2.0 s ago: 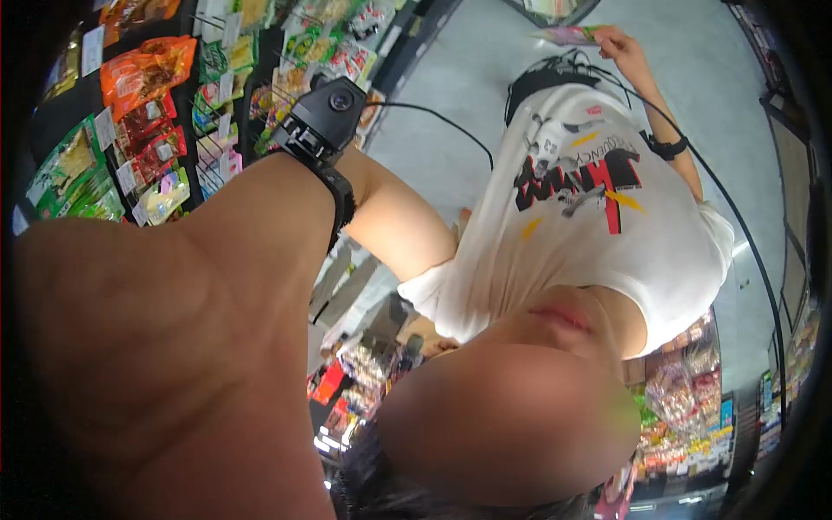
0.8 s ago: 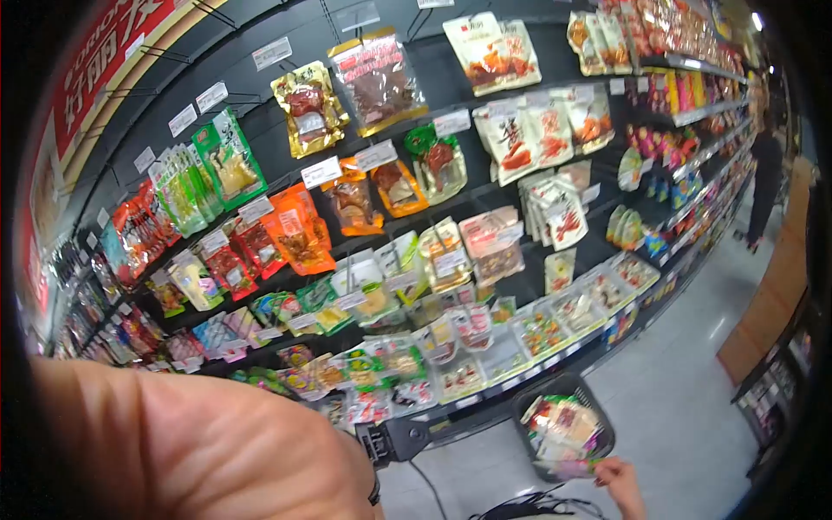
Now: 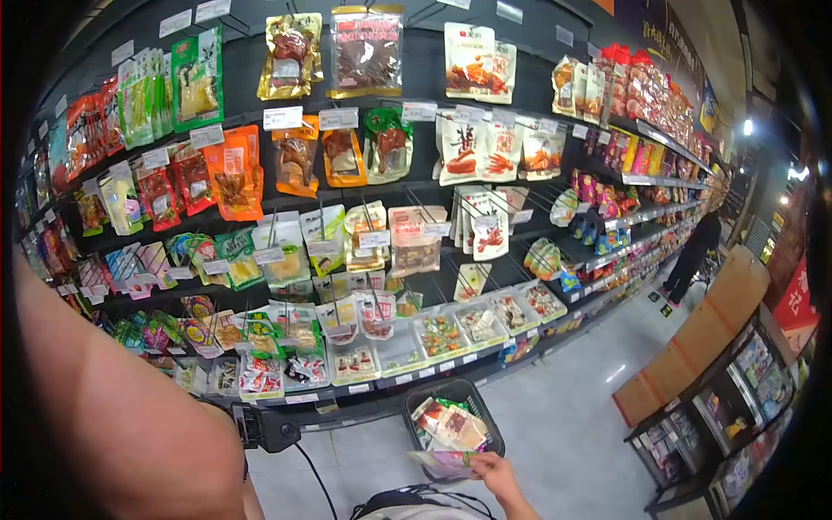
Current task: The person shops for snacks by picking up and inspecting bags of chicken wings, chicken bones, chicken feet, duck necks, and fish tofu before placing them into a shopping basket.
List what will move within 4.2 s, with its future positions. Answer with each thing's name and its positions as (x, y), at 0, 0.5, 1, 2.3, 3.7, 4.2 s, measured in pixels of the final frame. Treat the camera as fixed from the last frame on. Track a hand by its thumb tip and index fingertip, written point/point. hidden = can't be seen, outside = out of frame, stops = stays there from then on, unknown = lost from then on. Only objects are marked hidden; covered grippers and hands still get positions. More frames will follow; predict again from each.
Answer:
purple cheese stick pouch: (445, 463) (472, 430) (411, 448) (201, 428) (113, 288) (90, 236)
right hand: (472, 462)/(470, 460) (502, 454)/(501, 441) (470, 471)/(452, 457) (218, 373)/(217, 369) (92, 269)/(96, 267) (69, 213)/(74, 215)

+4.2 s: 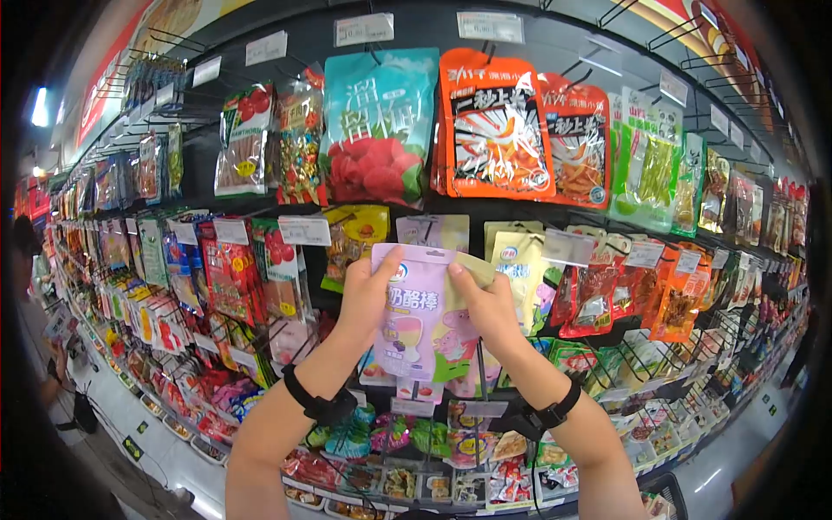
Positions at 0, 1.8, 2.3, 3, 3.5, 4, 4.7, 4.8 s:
purple cheese stick pouch: (426, 316) (449, 272) stops

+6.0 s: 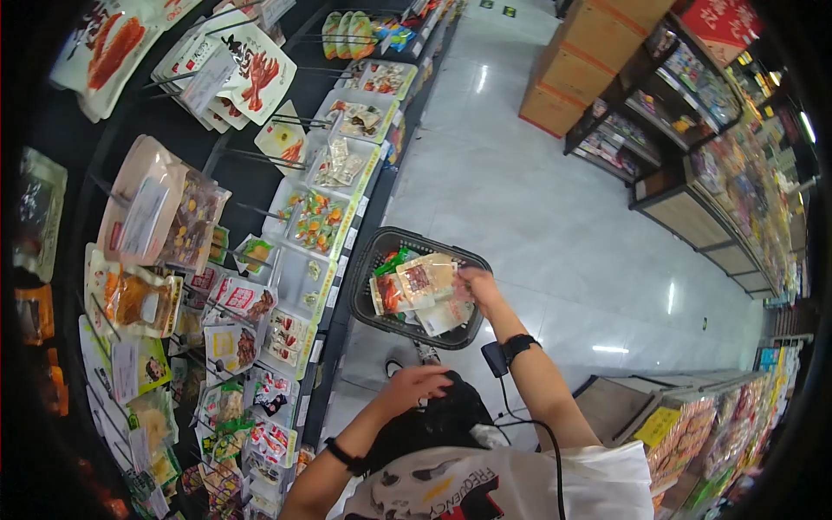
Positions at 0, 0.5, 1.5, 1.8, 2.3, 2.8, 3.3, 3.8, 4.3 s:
beige chicken bone snack bag: (426, 277) (426, 278) (406, 292) (315, 457) outside outside outside outside outside
left hand: (437, 379)/(444, 374) (344, 431)/(345, 434) (339, 450)/(335, 438) (355, 515)/(314, 503) outside outside outside unknown
right hand: (461, 272)/(455, 277) (434, 281)/(433, 286) (407, 308)/(408, 301) (334, 482)/(315, 457) outside outside outside outside outside

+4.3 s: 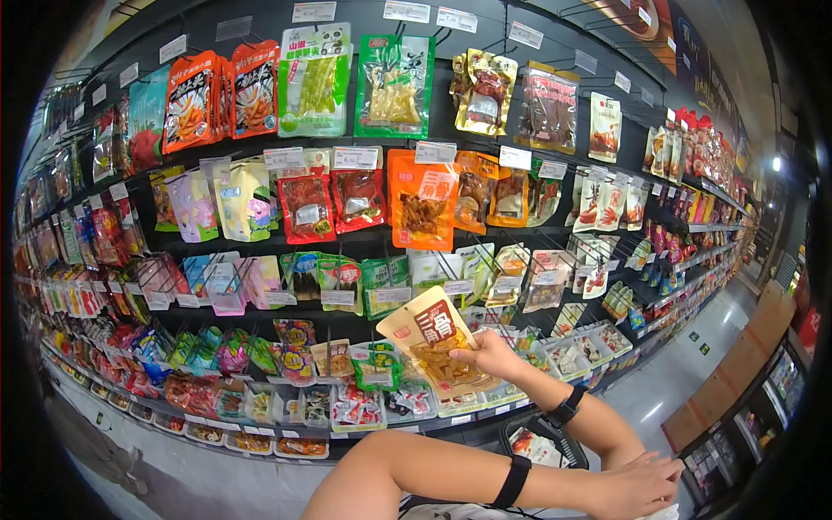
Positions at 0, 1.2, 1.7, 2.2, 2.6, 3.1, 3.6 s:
beige chicken bone snack bag: (439, 343) hidden hidden (517, 320) (513, 358) (444, 436) (437, 452)

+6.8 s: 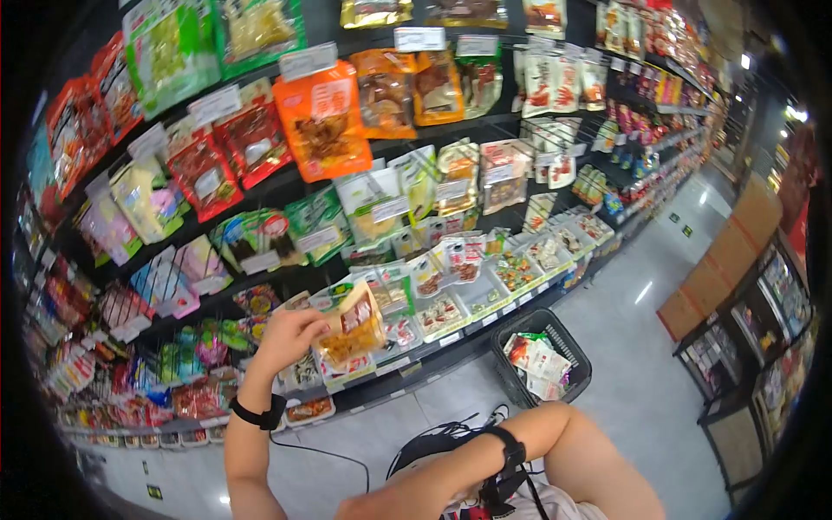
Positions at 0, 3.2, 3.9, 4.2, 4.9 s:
beige chicken bone snack bag: (348, 329) (348, 332) (387, 346) (358, 344) (377, 336)
left hand: (326, 327)/(324, 325) (329, 365)/(314, 344) (356, 380)/(360, 378) (346, 383)/(350, 378) (365, 373)/(365, 362)
right hand: outside (379, 356)/(376, 347) (416, 359)/(412, 354) (381, 346)/(376, 342) (407, 328)/(401, 328)

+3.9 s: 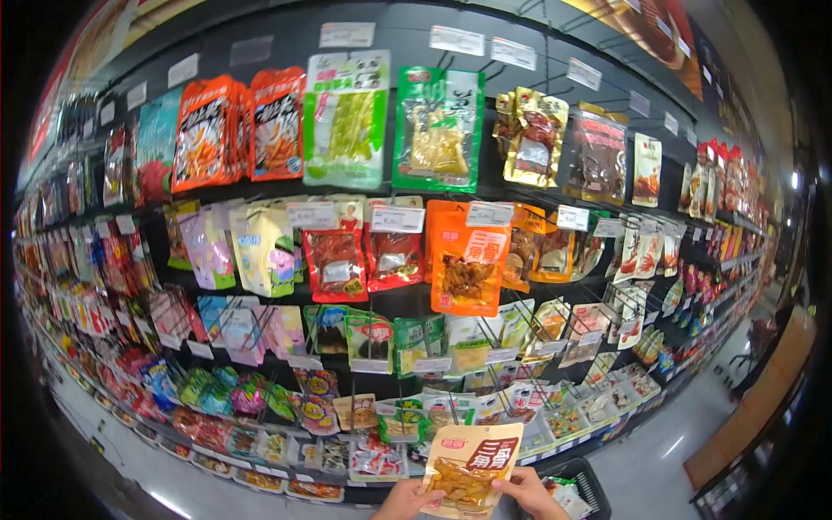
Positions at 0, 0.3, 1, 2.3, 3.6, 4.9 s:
beige chicken bone snack bag: (469, 469) (444, 463) (462, 459) (485, 286) (490, 288) (529, 295)
left hand: (442, 492)/(445, 491) (426, 492)/(430, 488) (446, 488)/(446, 478) (490, 314)/(479, 297) (490, 314)/(475, 281) (525, 364)/(523, 359)
right hand: (493, 484)/(488, 479) (476, 469)/(469, 465) (496, 457)/(489, 456) (524, 280)/(513, 275) (526, 282)/(516, 278) (606, 495)/(603, 496)

